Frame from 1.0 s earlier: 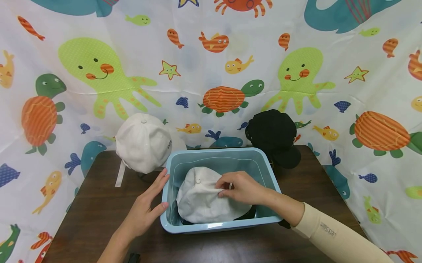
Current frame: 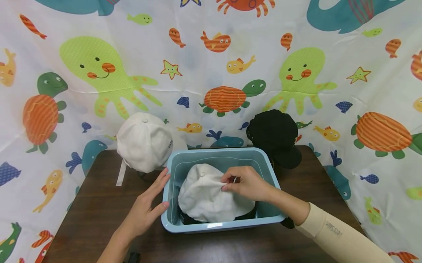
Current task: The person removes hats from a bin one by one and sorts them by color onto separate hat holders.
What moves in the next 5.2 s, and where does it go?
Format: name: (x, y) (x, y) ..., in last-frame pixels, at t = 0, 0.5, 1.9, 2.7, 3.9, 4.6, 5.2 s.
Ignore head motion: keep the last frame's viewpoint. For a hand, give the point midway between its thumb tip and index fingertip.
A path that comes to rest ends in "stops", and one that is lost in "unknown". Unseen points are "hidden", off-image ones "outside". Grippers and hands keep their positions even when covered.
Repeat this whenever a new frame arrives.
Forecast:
white baseball cap: (208, 194) (212, 193) (219, 170) (213, 149) (186, 117) (165, 111) (150, 112)
right hand: (218, 188) (222, 183) (238, 156) (235, 134) (209, 101) (185, 94) (167, 96)

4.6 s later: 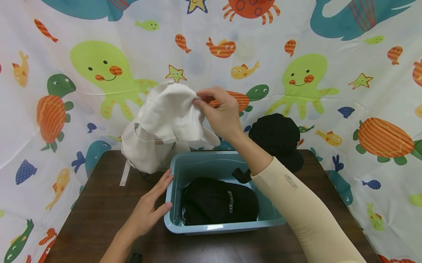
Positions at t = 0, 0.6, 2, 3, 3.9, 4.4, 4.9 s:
white baseball cap: (171, 115) (156, 115) (145, 132) (145, 136) (146, 139) (146, 139) (149, 139)
right hand: (191, 98) (173, 100) (156, 120) (157, 130) (158, 139) (159, 140) (168, 132)

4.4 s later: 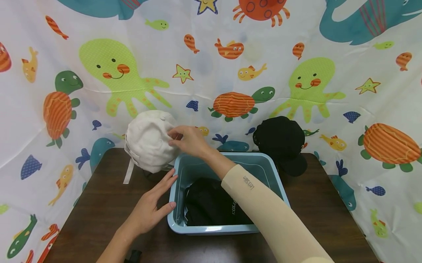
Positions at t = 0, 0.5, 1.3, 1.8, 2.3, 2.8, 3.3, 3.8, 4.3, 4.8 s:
right hand: (164, 140) (174, 131) (198, 127) (214, 133) (226, 146) (231, 161) (229, 172) (225, 180) (219, 188) (217, 193)

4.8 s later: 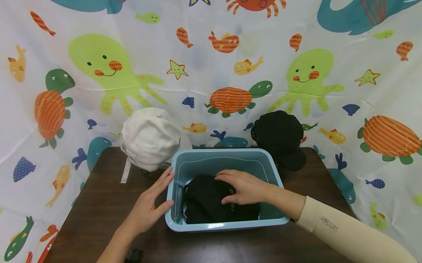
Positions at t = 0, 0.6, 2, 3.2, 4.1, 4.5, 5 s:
black baseball cap with white lettering: (216, 200) (216, 200) (217, 200) (219, 194) (224, 185) (228, 175) (240, 160)
right hand: (215, 191) (215, 195) (218, 188) (227, 178) (236, 166) (243, 156) (260, 140)

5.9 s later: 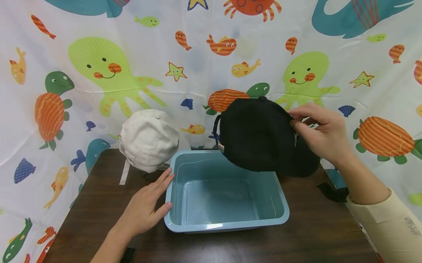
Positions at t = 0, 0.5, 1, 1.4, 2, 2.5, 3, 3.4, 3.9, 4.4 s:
black baseball cap with white lettering: (264, 136) (276, 128) (284, 120) (288, 119) (287, 123) (285, 128) (282, 133) (279, 134) stops
right hand: (290, 118) (303, 109) (312, 102) (315, 104) (313, 108) (309, 114) (305, 121) (303, 125) (301, 130) (300, 132)

